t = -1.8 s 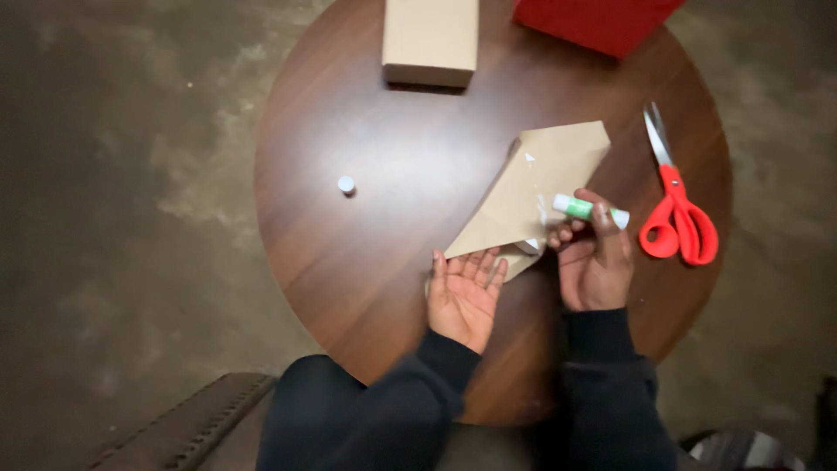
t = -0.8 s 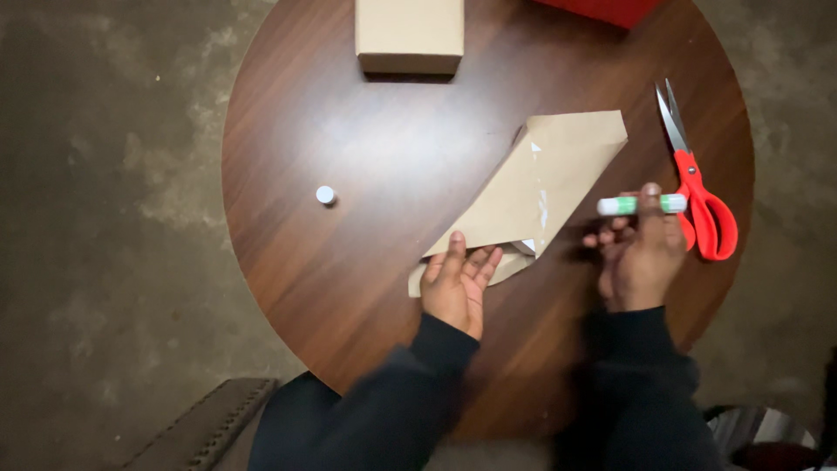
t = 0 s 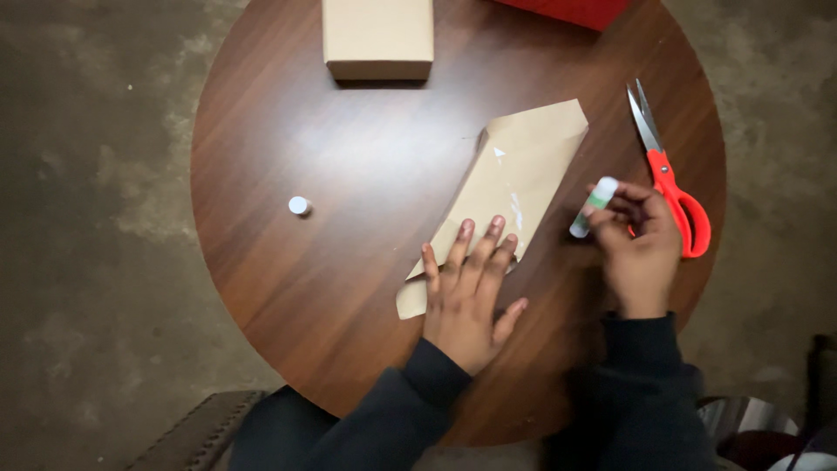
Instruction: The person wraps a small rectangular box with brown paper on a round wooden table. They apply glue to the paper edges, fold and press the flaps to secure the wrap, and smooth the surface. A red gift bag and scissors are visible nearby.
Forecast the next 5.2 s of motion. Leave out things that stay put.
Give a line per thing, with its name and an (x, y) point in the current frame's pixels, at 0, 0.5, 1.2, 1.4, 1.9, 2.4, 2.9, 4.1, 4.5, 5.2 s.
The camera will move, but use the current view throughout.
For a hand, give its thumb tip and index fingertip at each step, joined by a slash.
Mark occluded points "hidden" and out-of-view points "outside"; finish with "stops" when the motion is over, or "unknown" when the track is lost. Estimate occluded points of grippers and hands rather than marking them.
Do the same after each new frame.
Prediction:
green and white glue stick: (594, 208) (574, 218) (535, 216) (534, 220) (524, 215) (586, 203) (540, 228) (531, 203) (532, 202) (534, 233)
left hand: (522, 304)/(511, 238) (510, 299)/(512, 235) (508, 302)/(514, 239) (501, 290)/(514, 237) (496, 286)/(513, 239) (496, 287)/(515, 234) (503, 295)/(501, 233) (493, 292)/(515, 233) (497, 293)/(509, 230) (491, 299)/(483, 218)
right hand: (593, 209)/(618, 185) (565, 225)/(581, 205) (529, 227)/(533, 200) (528, 229)/(529, 203) (517, 223)/(521, 198) (568, 204)/(584, 183) (535, 236)/(531, 212) (537, 207)/(526, 192) (533, 202)/(528, 187) (536, 236)/(531, 217)

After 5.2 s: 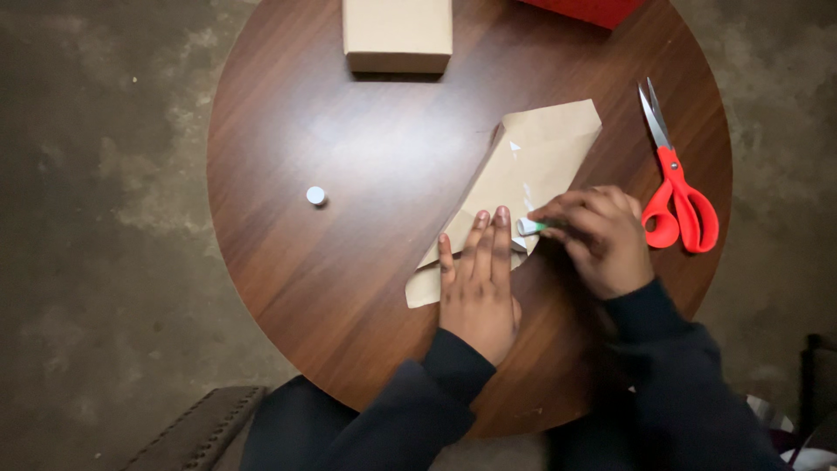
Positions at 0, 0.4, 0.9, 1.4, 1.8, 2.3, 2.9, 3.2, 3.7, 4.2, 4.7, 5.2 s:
green and white glue stick: (545, 228) (551, 212) (552, 132) (586, 212) (566, 217) (538, 191) (487, 210) (476, 217) (474, 216) (486, 210) (534, 200) (471, 222)
left hand: (501, 293)/(496, 211) (507, 300)/(527, 229) (506, 297)/(524, 225) (426, 306)/(438, 277) (440, 271)/(454, 254) (437, 240)/(455, 234) (454, 242)/(467, 229) (456, 244)/(472, 232) (454, 245)/(469, 230) (455, 245)/(471, 230) (445, 244)/(461, 242) (432, 244)/(471, 230)
right hand: (548, 231)/(543, 212) (554, 219)/(549, 198) (554, 139)/(554, 119) (598, 215)/(581, 193) (590, 210)/(557, 205) (526, 188)/(544, 183) (472, 218)/(489, 199) (462, 226)/(476, 204) (459, 222)/(473, 205) (464, 213)/(494, 208) (510, 190)/(519, 188) (448, 227)/(464, 212)

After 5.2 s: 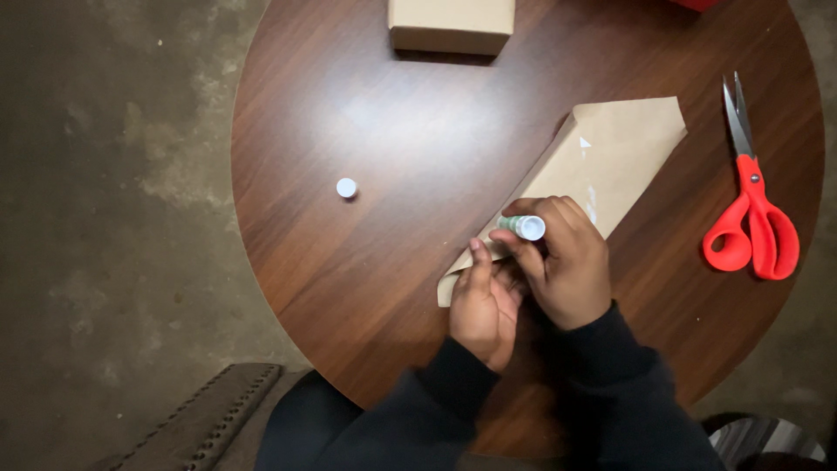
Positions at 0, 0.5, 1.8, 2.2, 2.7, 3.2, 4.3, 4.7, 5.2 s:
green and white glue stick: (521, 226) (559, 204) (547, 212) (532, 217) (542, 208) (616, 188) (561, 193) (546, 208) (521, 213)
small box partly wrapped in brown paper: (572, 195) (572, 193) (604, 185) stops
left hand: (470, 243)/(513, 229) (473, 239)/(509, 235) (471, 216)/(514, 213) (479, 220)/(512, 210) (481, 223)/(515, 215) (491, 225)/(505, 224) (491, 223)/(523, 211) (465, 239)/(488, 225) (445, 224)/(497, 214)
right hand: (494, 230)/(513, 214) (544, 199)/(543, 190) (535, 211)/(541, 203) (510, 219)/(531, 203) (519, 208)/(537, 193) (612, 180)/(605, 170) (543, 193)/(561, 180) (535, 206)/(549, 194) (501, 220)/(519, 200)

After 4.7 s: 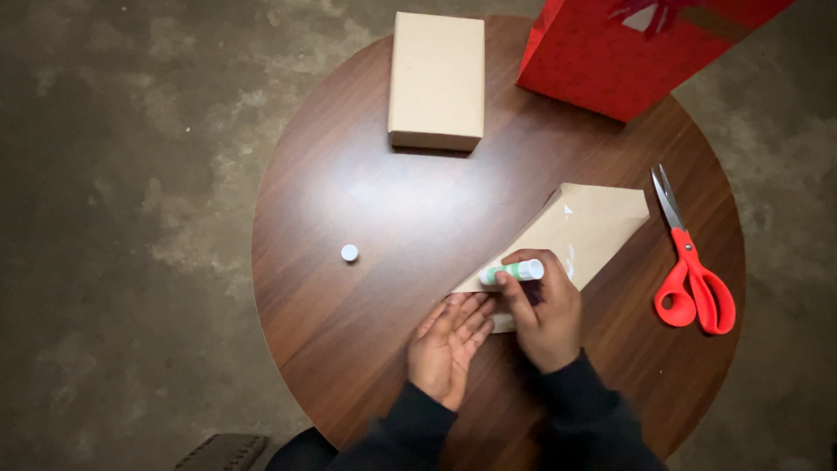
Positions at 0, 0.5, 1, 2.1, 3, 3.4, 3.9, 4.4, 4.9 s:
green and white glue stick: (511, 273) (491, 278) (495, 276) (482, 283) (609, 279) (586, 251) (597, 254) stops
small box partly wrapped in brown paper: (557, 251) (557, 252) (555, 253) (559, 252) (564, 257) (511, 241) (511, 241) (510, 241) (502, 238)
left hand: (450, 304)/(468, 292) (432, 292)/(476, 283) (451, 294)/(473, 285) (440, 295)/(468, 290) (462, 303)/(458, 272) (455, 317)/(464, 300) (456, 296)/(471, 288) (466, 284)/(484, 267) (478, 293)/(486, 278)
right hand: (503, 272)/(513, 263) (478, 284)/(490, 268) (479, 279)/(494, 265) (466, 292)/(481, 278) (594, 282)/(614, 269) (583, 262)/(598, 242) (590, 262)/(607, 244) (571, 313)/(593, 299) (490, 320)/(510, 294)

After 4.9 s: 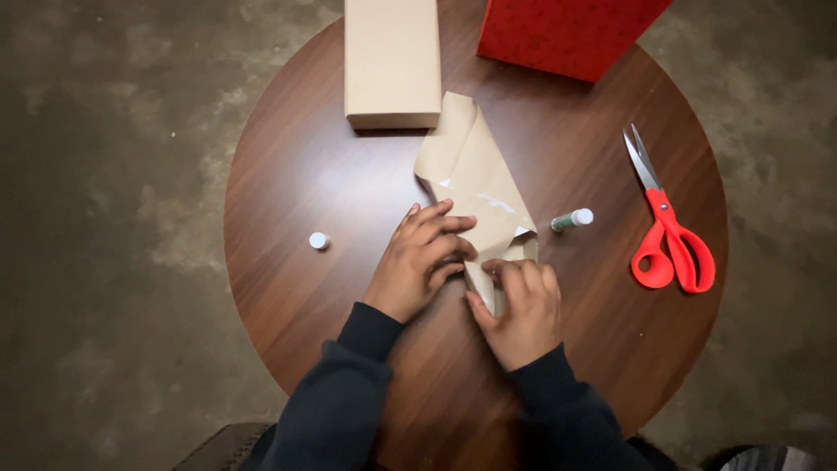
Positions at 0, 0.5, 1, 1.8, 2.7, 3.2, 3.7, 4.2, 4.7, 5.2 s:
right hand: (472, 295)/(489, 268) (473, 284)/(484, 270) (480, 275)/(494, 265) (502, 266)/(519, 246) (505, 255)/(532, 241) (506, 253)/(534, 243) (507, 266)/(539, 241) (508, 266)/(543, 241) (501, 270)/(552, 243) (533, 253)/(555, 240)

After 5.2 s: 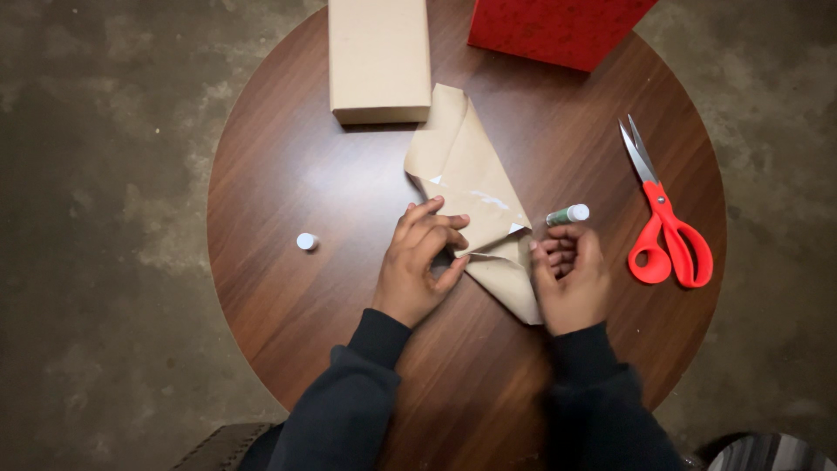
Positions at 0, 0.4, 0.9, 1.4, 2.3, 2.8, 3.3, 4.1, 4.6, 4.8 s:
right hand: (531, 245)/(553, 232) (522, 254)/(539, 230) (529, 255)/(547, 239) (538, 245)/(541, 230) (536, 239)/(535, 227) (533, 239)/(533, 227) (530, 238)/(534, 232) (527, 242)/(535, 239) stops

